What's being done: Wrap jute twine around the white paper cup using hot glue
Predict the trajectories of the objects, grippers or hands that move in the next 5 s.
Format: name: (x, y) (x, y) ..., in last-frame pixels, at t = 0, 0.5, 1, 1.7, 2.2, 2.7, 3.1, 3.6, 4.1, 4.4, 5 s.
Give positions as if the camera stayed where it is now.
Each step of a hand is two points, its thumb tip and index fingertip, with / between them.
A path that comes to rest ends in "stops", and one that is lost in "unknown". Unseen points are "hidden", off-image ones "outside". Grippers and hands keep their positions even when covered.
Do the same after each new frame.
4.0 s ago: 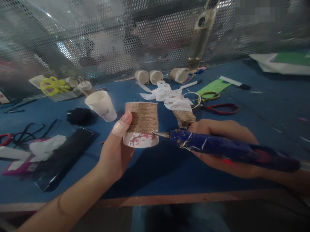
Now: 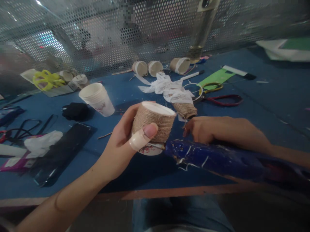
twine-wrapped paper cup with floral print: (154, 127) (153, 126) (149, 125) (143, 122) (142, 121) (142, 122) (141, 122) (138, 120) stops
left hand: (148, 121)/(156, 105) (149, 120)/(154, 105) (143, 115)/(151, 106) (134, 107)/(146, 102) (131, 101)/(146, 106) (134, 104)/(147, 104) (134, 105)/(146, 104) (134, 107)/(142, 100) (133, 106)/(141, 101) (135, 110)/(141, 100) (134, 107)/(143, 101)

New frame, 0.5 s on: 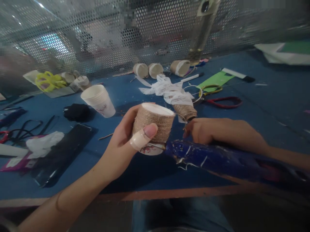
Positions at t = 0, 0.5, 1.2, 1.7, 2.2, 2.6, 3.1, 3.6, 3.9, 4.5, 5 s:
twine-wrapped paper cup with floral print: (154, 128) (150, 126) (144, 123) (143, 122) (143, 123) (143, 124) (140, 121) stops
left hand: (150, 122)/(155, 107) (144, 116)/(152, 108) (135, 109)/(148, 104) (133, 103)/(147, 108) (136, 107)/(148, 106) (135, 107)/(148, 106) (136, 109)/(143, 102) (135, 108)/(142, 103) (137, 112)/(143, 102) (135, 109)/(145, 103) (131, 107)/(143, 107)

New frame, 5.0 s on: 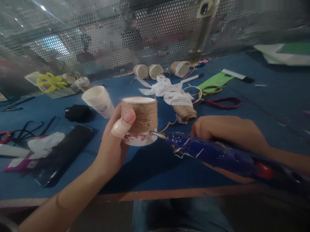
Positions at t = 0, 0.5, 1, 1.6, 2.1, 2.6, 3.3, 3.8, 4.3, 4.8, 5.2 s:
twine-wrapped paper cup with floral print: (140, 122) (138, 122) (138, 121) (139, 121) (140, 121) (141, 122) (143, 124) (145, 124) (148, 126) stops
blue hot glue gun: (232, 159) (231, 157) (230, 157) (228, 157) (227, 158) (228, 159) (229, 163) (229, 166) (229, 169) stops
left hand: (131, 108)/(143, 108) (127, 105)/(139, 112) (129, 106)/(138, 107) (133, 107)/(142, 103) (132, 107)/(143, 104) (133, 107)/(143, 107) (135, 110)/(145, 107) (138, 112)/(147, 107) (143, 116)/(150, 109) (144, 118)/(152, 108) (145, 119)/(152, 109)
right hand: (198, 147)/(212, 148) (197, 145)/(214, 149) (197, 145)/(212, 148) (195, 146)/(212, 149) (195, 143)/(208, 149) (198, 137)/(209, 149) (198, 135)/(208, 149) (200, 137)/(206, 152) (199, 138)/(207, 153) (199, 137)/(205, 152) (202, 136)/(205, 151)

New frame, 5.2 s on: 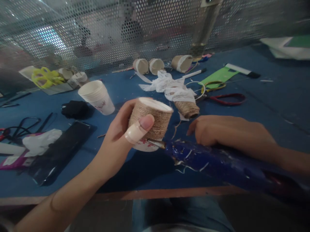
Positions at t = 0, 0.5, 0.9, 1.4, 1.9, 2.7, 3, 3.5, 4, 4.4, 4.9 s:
twine-wrapped paper cup with floral print: (151, 124) (151, 124) (151, 124) (151, 125) (151, 125) (150, 123) (146, 121) (142, 118) (139, 116) (136, 116) (136, 116)
blue hot glue gun: (236, 169) (236, 169) (235, 170) (235, 170) (235, 170) (235, 169) (235, 166) (235, 163) (234, 162) stops
left hand: (145, 115)/(152, 105) (144, 114)/(153, 103) (144, 114)/(153, 104) (145, 115)/(154, 104) (145, 114)/(153, 103) (144, 111)/(152, 103) (135, 104)/(149, 103) (138, 106)/(144, 98) (142, 109)/(139, 96) (132, 104)/(138, 97) (133, 103)/(139, 97)
right hand: (206, 134)/(209, 150) (206, 133)/(204, 152) (205, 133)/(205, 152) (198, 137)/(202, 154) (193, 141)/(202, 150) (207, 130)/(209, 149) (205, 133)/(211, 149) (205, 132)/(215, 148) (211, 131)/(216, 143) (208, 135)/(216, 145) (210, 134)/(217, 144)

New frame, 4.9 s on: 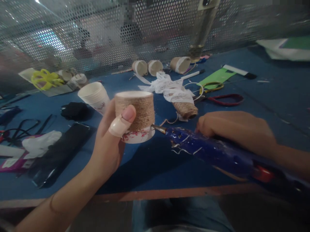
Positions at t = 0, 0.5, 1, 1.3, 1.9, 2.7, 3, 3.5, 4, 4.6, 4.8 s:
twine-wrapped paper cup with floral print: (135, 117) (137, 118) (137, 118) (137, 119) (138, 119) (138, 119) (138, 119) (138, 119) (139, 121) (146, 123) (147, 123)
blue hot glue gun: (232, 159) (230, 160) (229, 161) (229, 162) (229, 163) (229, 163) (229, 164) (229, 164) (228, 167) (229, 173) (229, 174)
left hand: (133, 104)/(138, 98) (133, 103)/(140, 101) (136, 103)/(141, 103) (135, 102)/(143, 103) (136, 104)/(141, 101) (134, 103)/(141, 101) (136, 103)/(142, 101) (135, 103)/(142, 102) (134, 106)/(144, 104) (142, 111)/(149, 107) (143, 112)/(151, 107)
right hand: (208, 134)/(215, 144) (210, 132)/(213, 143) (209, 130)/(212, 143) (203, 135)/(211, 145) (207, 132)/(210, 144) (207, 133)/(211, 144) (205, 133)/(208, 143) (209, 132)/(209, 144) (204, 133)/(206, 146) (202, 140)/(202, 151) (200, 142)/(201, 153)

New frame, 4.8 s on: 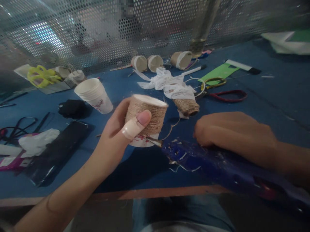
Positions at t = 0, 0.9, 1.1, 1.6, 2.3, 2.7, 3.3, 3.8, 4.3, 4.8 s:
twine-wrapped paper cup with floral print: (146, 121) (152, 123) (154, 123) (158, 125) (158, 124) (150, 122) (144, 121) (141, 121) (140, 119) (138, 120)
blue hot glue gun: (233, 173) (234, 178) (234, 178) (234, 181) (230, 179) (232, 174) (230, 169) (231, 166) stops
left hand: (142, 108)/(151, 104) (151, 114)/(156, 104) (156, 117)/(158, 104) (164, 121)/(165, 105) (165, 120)/(164, 108) (157, 108)/(154, 105) (151, 107)/(150, 104) (144, 102)/(147, 104) (142, 101)/(145, 101) (125, 94)/(141, 100)
right hand: (202, 140)/(202, 152) (207, 149)/(206, 155) (208, 153)/(206, 156) (207, 148)/(209, 159) (204, 150)/(206, 161) (203, 146)/(211, 156) (206, 141)/(218, 151) (206, 143)/(216, 149) (199, 151)/(215, 149) (200, 154)/(216, 148)

